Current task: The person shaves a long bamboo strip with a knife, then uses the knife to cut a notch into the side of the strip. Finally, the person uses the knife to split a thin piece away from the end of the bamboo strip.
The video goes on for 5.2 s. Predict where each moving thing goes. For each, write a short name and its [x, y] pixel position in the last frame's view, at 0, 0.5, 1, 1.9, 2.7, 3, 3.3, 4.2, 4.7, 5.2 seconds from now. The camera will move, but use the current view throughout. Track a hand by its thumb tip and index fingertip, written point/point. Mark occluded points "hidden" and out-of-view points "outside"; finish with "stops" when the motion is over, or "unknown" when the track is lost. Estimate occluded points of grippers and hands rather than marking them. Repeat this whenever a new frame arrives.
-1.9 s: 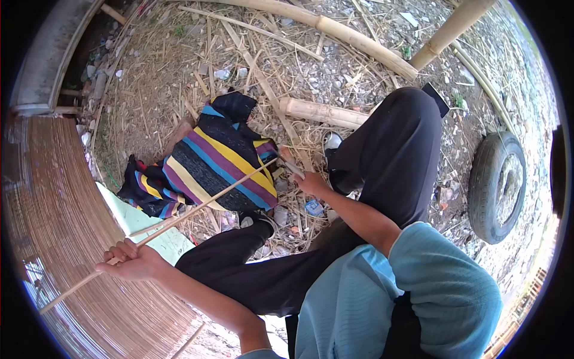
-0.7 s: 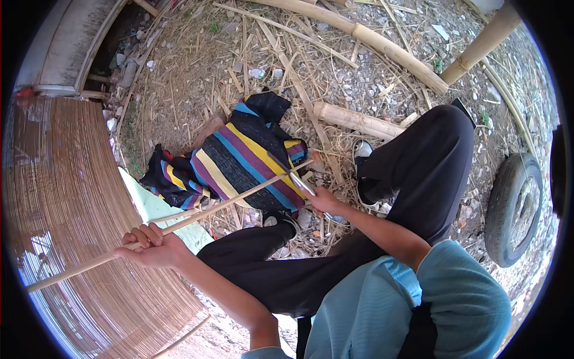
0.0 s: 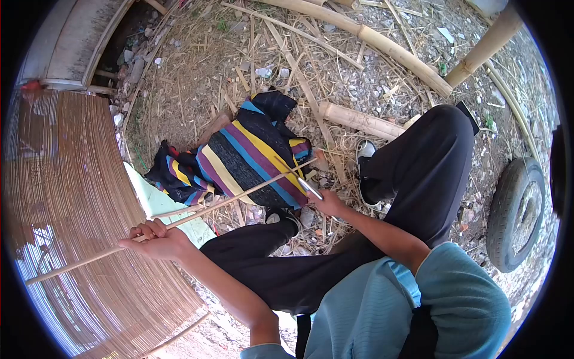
long bamboo strip: [181, 222] [180, 221] [178, 220] [176, 219] [168, 218] [166, 219] [141, 206] [141, 214] [143, 219] [144, 222]
knife with metal handle: [302, 182] [312, 181] [323, 177] [330, 174] [295, 175] [291, 163] [295, 173] [260, 203] [268, 197] [280, 193]
left hand: [118, 243]/[138, 231] [117, 242]/[138, 232] [116, 238]/[136, 228] [117, 236]/[137, 226] [120, 230]/[136, 218] [125, 224]/[139, 214] [140, 199]/[155, 191] [144, 207]/[168, 204] [145, 213]/[169, 209] [145, 216]/[168, 213]
right hand: [307, 190]/[313, 201] [309, 185]/[316, 203] [322, 178]/[326, 196] [328, 178]/[332, 194] [291, 199]/[292, 189] [287, 183]/[290, 170] [291, 187]/[297, 182] [263, 211]/[270, 210] [269, 208]/[275, 208] [280, 203]/[286, 207]

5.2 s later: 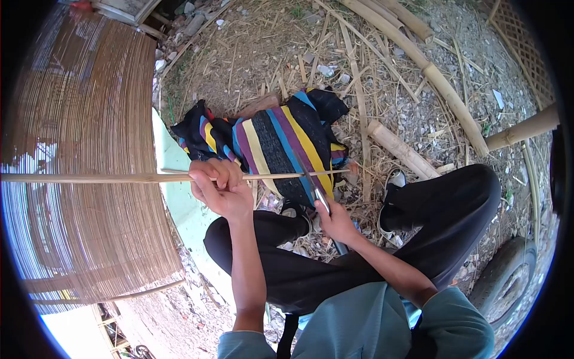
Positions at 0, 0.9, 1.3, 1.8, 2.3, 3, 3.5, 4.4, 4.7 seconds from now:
long bamboo strip: [181, 178] [180, 180] [179, 180] [178, 178] [177, 183] [175, 185] [175, 187] stops
knife with metal handle: [318, 192] [317, 192] [323, 191] [323, 189] [318, 191] [329, 186] [318, 192] [322, 190] [323, 191]
right hand: [316, 202]/[318, 207] [315, 200]/[318, 203] [320, 196]/[323, 200] [320, 195]/[322, 199] [319, 197]/[321, 196] [326, 191]/[329, 197] [319, 198]/[324, 197] stops

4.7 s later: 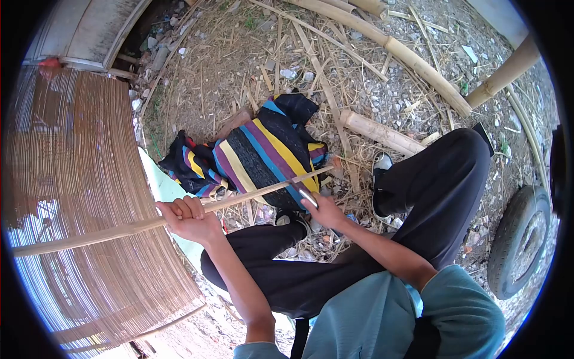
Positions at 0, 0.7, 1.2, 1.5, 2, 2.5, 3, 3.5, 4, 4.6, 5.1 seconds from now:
knife with metal handle: [304, 193] [313, 188] [306, 192] [296, 197] [310, 190] [319, 187] [319, 186] [284, 207] [281, 209] [276, 209] [281, 206]
left hand: [153, 203]/[177, 217] [153, 203]/[177, 215] [150, 196]/[174, 212] [151, 198]/[173, 209] [152, 199]/[174, 212] [152, 204]/[175, 216] [152, 197]/[174, 209] [154, 198]/[174, 209] [155, 197]/[176, 210] [158, 203]/[183, 211] [158, 199]/[183, 207]
right hand: [303, 198]/[309, 195] [311, 191]/[315, 197] [305, 197]/[310, 196] [296, 203]/[301, 203] [306, 192]/[309, 192] [316, 189]/[323, 193] [316, 188]/[325, 196] [286, 216]/[296, 211] [284, 219]/[293, 216] [277, 219]/[283, 214] [279, 216]/[286, 212]

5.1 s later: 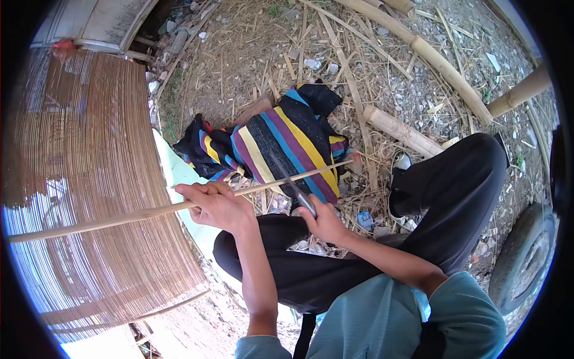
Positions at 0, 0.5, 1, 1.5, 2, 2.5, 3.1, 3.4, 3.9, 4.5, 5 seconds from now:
long bamboo strip: [179, 206] [179, 208] [178, 205] [178, 200] [177, 208] [177, 200] [179, 200] [179, 205] [176, 207] [174, 203] [175, 193]
knife with metal handle: [301, 198] [293, 202] [310, 187] [335, 185] [336, 186] [320, 187] [322, 190] [344, 187] [336, 187] [328, 183] [329, 178]
right hand: [299, 209]/[306, 204] [295, 216]/[300, 207] [308, 194]/[314, 195] [329, 188]/[334, 198] [336, 194]/[338, 191] [321, 197]/[325, 193] [322, 206]/[325, 199] [344, 201]/[347, 203] [335, 201]/[337, 197] [331, 197]/[334, 192] [332, 193]/[335, 191]

